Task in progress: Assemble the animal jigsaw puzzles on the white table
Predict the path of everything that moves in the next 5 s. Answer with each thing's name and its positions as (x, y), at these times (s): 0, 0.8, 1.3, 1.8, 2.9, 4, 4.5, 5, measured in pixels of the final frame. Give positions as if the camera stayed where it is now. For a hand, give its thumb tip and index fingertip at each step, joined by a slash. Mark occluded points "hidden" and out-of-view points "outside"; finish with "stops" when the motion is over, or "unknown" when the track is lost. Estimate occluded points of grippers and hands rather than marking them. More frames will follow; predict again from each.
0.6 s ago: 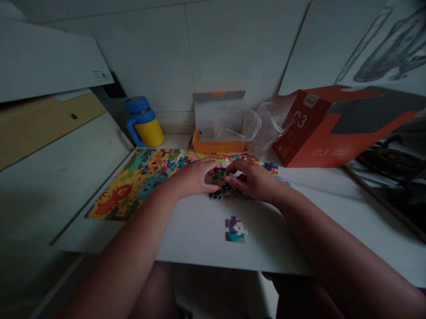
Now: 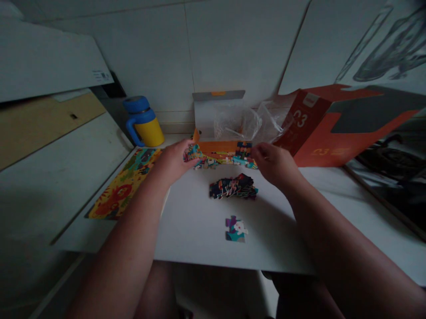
dark multicolored puzzle piece: (244, 151) (250, 149) (243, 156) (227, 164) (230, 162) (227, 163) stops
navy and purple puzzle piece: hidden hidden hidden hidden hidden (264, 159) (268, 171) (270, 174)
left hand: (198, 159)/(194, 144) (138, 179)/(138, 171) (158, 167)/(154, 161) (222, 165)/(222, 161) (220, 175)/(217, 169) (217, 194)/(222, 179) stops
right hand: (253, 151)/(253, 159) (257, 150)/(258, 157) (250, 154)/(251, 160) (232, 163)/(231, 167) (243, 158)/(240, 161) (254, 164)/(259, 160) (253, 178)/(260, 179) (266, 187)/(268, 182)

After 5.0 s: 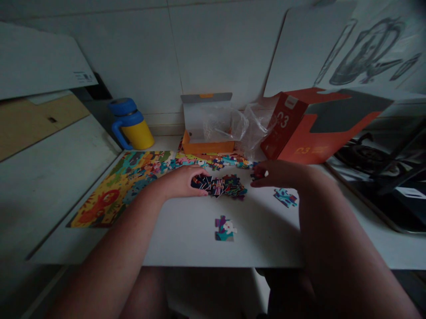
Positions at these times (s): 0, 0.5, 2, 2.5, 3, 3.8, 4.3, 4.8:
navy and purple puzzle piece: (258, 174) (259, 186) hidden hidden hidden hidden hidden hidden
pink and purple puzzle piece: hidden hidden hidden hidden (216, 170) (216, 163) (221, 158) (217, 162)
navy and red puzzle piece: hidden hidden hidden hidden (203, 177) (203, 165) (164, 164) (145, 174)
left hand: (206, 194)/(211, 179) (206, 194)/(210, 180) (217, 204)/(219, 187) (216, 201)/(215, 179) (215, 188)/(209, 179) (209, 169)/(207, 164) (165, 162)/(166, 162) (157, 171)/(156, 168)
right hand: (254, 186)/(256, 181) (239, 176)/(238, 167) (227, 175)/(228, 170) (223, 192)/(224, 184) (220, 173)/(224, 172) (215, 169)/(219, 172) (220, 162)/(225, 163) (215, 167)/(220, 169)

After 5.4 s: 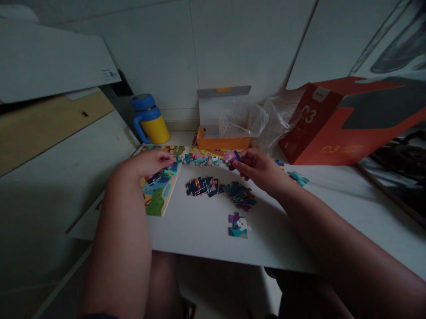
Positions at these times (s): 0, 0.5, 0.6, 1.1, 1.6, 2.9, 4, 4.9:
pink and purple puzzle piece: (232, 158) (228, 165) (225, 166) (184, 164) hidden hidden hidden hidden
red and teal puzzle piece: hidden hidden hidden hidden hidden (212, 184) (229, 168) (224, 173)
right hand: (230, 163)/(234, 165) (226, 170)/(230, 172) (225, 173)/(229, 172) (228, 166)/(231, 168) (230, 169)/(231, 171) (226, 192)/(225, 190) (232, 170)/(238, 175) (238, 198)/(234, 182)

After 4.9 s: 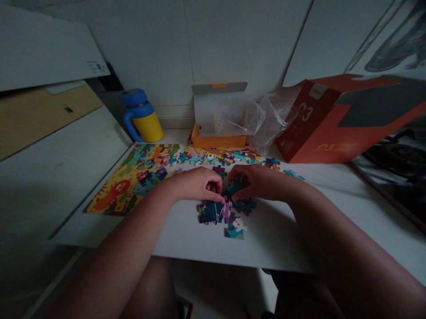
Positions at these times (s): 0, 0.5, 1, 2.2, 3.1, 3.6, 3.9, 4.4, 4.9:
turquoise patterned puzzle piece: hidden hidden hidden (211, 159) (164, 190) hidden hidden hidden (197, 192)
blue and teal puzzle piece: hidden (235, 173) (230, 164) (230, 160) (227, 158) (226, 163) (220, 170) (226, 175) (226, 184)
left hand: (225, 204)/(219, 196) (231, 190)/(224, 179) (228, 169)/(227, 165) (223, 161)/(219, 155) (168, 191)/(159, 183) (135, 196)/(129, 197) (143, 193)/(130, 184) (166, 202)/(171, 196) (199, 193)/(196, 185)
right hand: (234, 198)/(230, 182) (232, 165)/(237, 160) (227, 162)/(234, 160) (230, 160)/(238, 160) (231, 159)/(239, 156) (229, 162)/(235, 161) (225, 171)/(230, 168) (223, 177)/(228, 172) (219, 191)/(221, 185)

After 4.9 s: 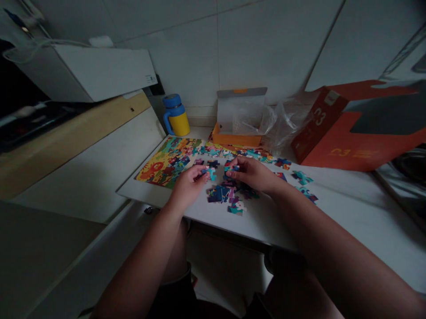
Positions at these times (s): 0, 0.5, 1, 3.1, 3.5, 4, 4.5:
turquoise patterned puzzle piece: (210, 174) (204, 175) (198, 176) hidden hidden hidden hidden
blue and teal puzzle piece: (232, 169) (225, 174) (148, 168) (151, 171) stops
pink animal puzzle piece with dark edge: hidden hidden hidden (312, 175) (281, 196) stops
pink animal puzzle piece: hidden hidden hidden (322, 200) (322, 200) (311, 213) (315, 215)
left hand: (211, 175)/(210, 170) (224, 179)/(223, 176) (151, 167)/(147, 165) (217, 168)/(211, 173) (217, 170)/(208, 175) stops
right hand: (226, 174)/(229, 172) (226, 182)/(229, 179) (235, 164)/(238, 165) (297, 179)/(302, 192) (280, 201)/(296, 211) (306, 207)/(312, 204) (317, 207)/(317, 202)

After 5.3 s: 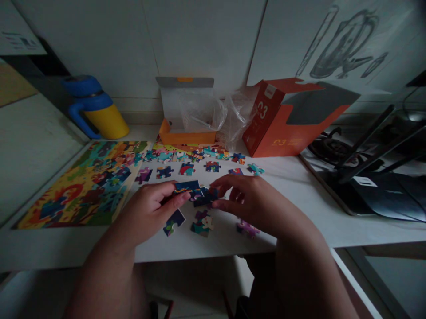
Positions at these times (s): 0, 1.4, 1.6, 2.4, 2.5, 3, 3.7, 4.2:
teal and yellow puzzle piece: (187, 188) (277, 223) (277, 223) (273, 225) (273, 225) (273, 225) (273, 225) hidden
blue puzzle piece with colorful spots: hidden (182, 178) (181, 178) (171, 188) (167, 189) stops
navy and green puzzle piece: (174, 222) (174, 222) (174, 222) (174, 222) (174, 222) (174, 222) (109, 222) (118, 219)
dark blue patterned puzzle piece: hidden hidden hidden hidden hidden (208, 191) (171, 220) (170, 218)
left hand: (185, 194)/(168, 210) (177, 188)/(162, 202) (177, 189)/(164, 201) (169, 189)/(161, 203) (168, 190)/(157, 205) (169, 191)/(155, 201) (141, 216)/(134, 214) (146, 212)/(137, 212)
right hand: (216, 201)/(216, 195) (280, 228)/(290, 233) (279, 225)/(292, 230) (197, 206)/(204, 190) (198, 201)/(204, 189) (199, 199)/(205, 187) (172, 220)/(167, 210) (211, 206)/(221, 195)

